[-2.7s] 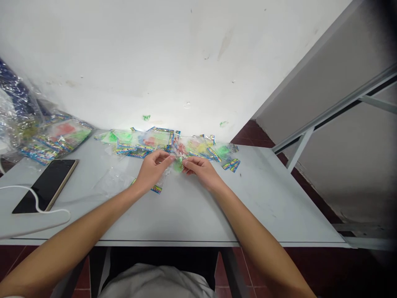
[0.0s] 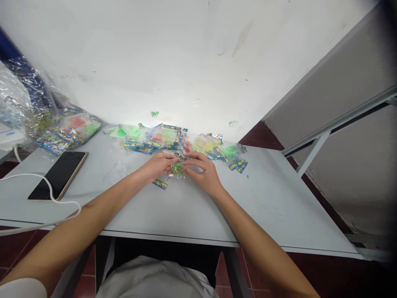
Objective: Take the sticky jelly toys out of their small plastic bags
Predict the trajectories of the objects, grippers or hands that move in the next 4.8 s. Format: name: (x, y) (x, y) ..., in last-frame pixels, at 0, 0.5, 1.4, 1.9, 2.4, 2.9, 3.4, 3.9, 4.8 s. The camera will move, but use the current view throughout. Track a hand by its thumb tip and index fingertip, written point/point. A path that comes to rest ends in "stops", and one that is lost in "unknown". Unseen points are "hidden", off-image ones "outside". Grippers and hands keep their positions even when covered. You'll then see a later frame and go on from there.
green sticky jelly toy: (177, 169) (178, 166) (205, 178) (206, 175) stops
small clear plastic bag: (176, 170) (174, 160) (166, 166) (174, 176) (170, 195) stops
clear bag with blue printed header: (120, 172) (120, 172) (120, 172) (120, 172) (120, 172) (132, 175) (130, 156) (123, 156) (127, 154)
clear bag with blue printed header: (161, 182) (161, 182) (161, 182) (161, 182) (161, 182) (156, 180) (144, 200) (120, 200) (107, 191)
left hand: (184, 160)/(182, 162) (174, 151)/(173, 153) (170, 165)/(168, 153) (170, 166)/(171, 158) (159, 159)/(160, 168) (127, 171)/(130, 170) (130, 147)/(129, 155) (116, 142)/(118, 150) (164, 180)/(164, 173)
right hand: (184, 166)/(181, 164) (187, 166)/(185, 165) (209, 174)/(207, 175) (208, 170)/(209, 173) (202, 162)/(200, 161) (164, 185)/(160, 182) (152, 216)/(149, 193) (120, 229)/(124, 193) (215, 149)/(212, 143)

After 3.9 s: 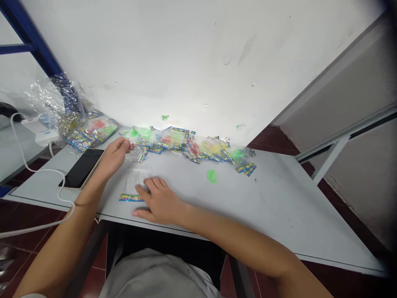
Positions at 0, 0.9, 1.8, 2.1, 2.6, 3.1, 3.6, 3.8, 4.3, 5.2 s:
clear bag with blue printed header: (134, 189) (141, 177) stops
clear bag with blue printed header: (211, 147) (217, 150) (173, 170) (177, 176) (182, 180) (177, 175) (177, 171) (180, 172) (178, 166) (175, 165)
yellow sticky jelly toy: (211, 148) (217, 150) (175, 168) (179, 173) (184, 179) (177, 174) (178, 169) (178, 172) (179, 165) (186, 162)
left hand: (132, 141)/(132, 148) (172, 178)/(172, 171) (185, 164)/(186, 161) (188, 169)/(190, 164) (192, 173)/(193, 174) (189, 166)/(187, 168) (188, 161)/(179, 167) (188, 163)/(179, 169) (185, 155)/(181, 165) (182, 153)/(177, 164)
right hand: (132, 216)/(136, 186) (222, 151)/(219, 146) (180, 177)/(178, 170) (189, 166)/(187, 161) (191, 166)/(186, 167) (197, 160)/(195, 163) (191, 163)/(193, 158) (194, 162)/(191, 163) (196, 160)/(197, 157) (200, 158)/(198, 161)

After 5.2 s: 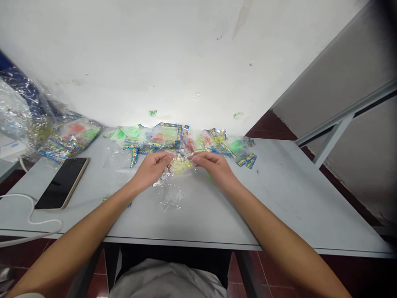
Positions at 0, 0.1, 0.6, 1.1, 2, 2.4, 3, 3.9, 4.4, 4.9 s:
clear bag with blue printed header: (167, 169) (170, 161) (126, 184) (114, 183) stops
yellow sticky jelly toy: (181, 166) (193, 154) (189, 162) (188, 160) (175, 164) (170, 162) (178, 170) (180, 168) (228, 155) (227, 183)
small clear plastic bag: (182, 163) (193, 153) (190, 159) (188, 156) (176, 163) (172, 162) (180, 171) (174, 160) (170, 163) (174, 201)
left hand: (174, 154)/(171, 167) (168, 149)/(167, 159) (124, 178)/(121, 171) (181, 155)/(176, 149) (179, 153)/(183, 157) (176, 151)/(179, 155) (184, 158)/(184, 161) (177, 152)/(175, 156) (173, 152)/(170, 156) (172, 195)/(170, 195)
right hand: (196, 158)/(194, 161) (207, 149)/(207, 153) (199, 155)/(199, 160) (196, 157)/(195, 160) (191, 161)/(186, 159) (191, 165)/(186, 165) (187, 166)/(186, 165) (190, 168)/(187, 167) (233, 154)/(229, 154) (232, 179)/(228, 179)

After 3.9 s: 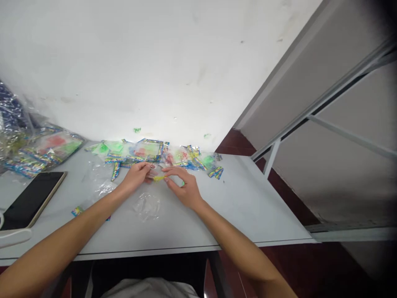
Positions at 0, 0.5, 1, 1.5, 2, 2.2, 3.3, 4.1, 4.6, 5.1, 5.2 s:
yellow sticky jelly toy: (159, 178) (198, 167) (199, 191) (199, 184) hidden hidden hidden hidden (196, 185) stops
small clear plastic bag: (155, 172) (152, 175) (155, 207) (149, 204) stops
clear bag with blue printed header: hidden hidden hidden (181, 158) (181, 158) (181, 157) (161, 180) (163, 172) (156, 175) (158, 180) (156, 179)
green sticky jelly toy: hidden hidden hidden hidden (179, 157) (180, 155) (163, 173) (165, 168) (157, 168) (162, 174) (162, 173)
left hand: (157, 165)/(156, 168) (154, 165)/(151, 168) (152, 202)/(150, 203) (147, 205)/(149, 201) (157, 185)/(155, 182) (160, 174)/(157, 176) (162, 178)/(165, 164) (160, 168)/(157, 160) (165, 172)/(166, 159) (166, 176)/(170, 170) (165, 173)/(169, 172)
right hand: (168, 178)/(165, 177) (201, 166)/(199, 166) (202, 187)/(199, 188) (199, 179)/(198, 180) (184, 167)/(183, 161) (185, 159)/(182, 159) (169, 168)/(170, 172) (177, 165)/(177, 163) (165, 174)/(166, 161) (168, 172)/(166, 165) (168, 172)/(166, 167)

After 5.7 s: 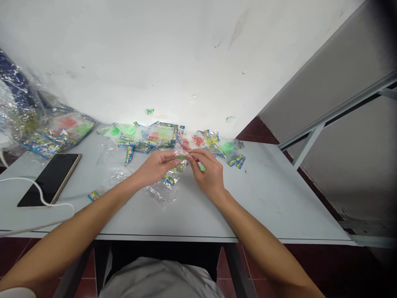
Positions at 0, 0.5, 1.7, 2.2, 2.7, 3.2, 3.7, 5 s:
clear bag with blue printed header: (175, 170) (173, 169) (166, 169) (114, 189) (109, 188) stops
green sticky jelly toy: (180, 166) (175, 167) (187, 156) (184, 159) (181, 160) (180, 169) (175, 168) (173, 160)
small clear plastic bag: hidden hidden (187, 155) (186, 157) (182, 160) (182, 166) (176, 167) (176, 159)
left hand: (185, 161)/(186, 163) (182, 159)/(182, 159) (177, 149)/(173, 161) (115, 171)/(113, 170) (159, 157)/(160, 152) (186, 162)/(187, 157) (180, 156)/(182, 156) (177, 150)/(179, 150)
right hand: (190, 158)/(185, 157) (196, 154)/(195, 160) (203, 151)/(203, 154) (199, 152)/(200, 154) (194, 157)/(195, 157) (188, 160)/(189, 158) (187, 159)/(188, 156) (186, 161)/(188, 165)

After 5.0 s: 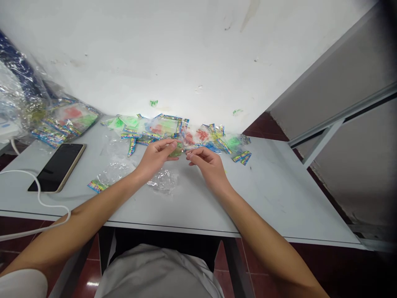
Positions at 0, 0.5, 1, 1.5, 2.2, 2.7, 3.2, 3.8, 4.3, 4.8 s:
green sticky jelly toy: (176, 152) (177, 154) (180, 152) (177, 154) (182, 158) (180, 158) (180, 160) (178, 161) (173, 163) (180, 173)
small clear plastic bag: (179, 151) (178, 154) (182, 153) (183, 155) (183, 157) (180, 158) (180, 159) (178, 160) (172, 156) (168, 151)
left hand: (180, 142)/(182, 142) (181, 145)/(182, 145) (183, 150)/(182, 152) (179, 148)/(177, 150) (184, 154)/(182, 156) (182, 154)/(185, 153) (183, 154)/(186, 155) (183, 150)/(182, 157) (175, 147)/(177, 152) (167, 139)/(169, 144)
right hand: (189, 154)/(191, 158) (183, 156)/(186, 160) (191, 152)/(190, 157) (195, 150)/(198, 151) (198, 155)/(187, 156) (191, 156)/(188, 152) (187, 157)/(187, 154) (187, 158)/(185, 158) (182, 167)/(180, 168) (186, 170)/(186, 171)

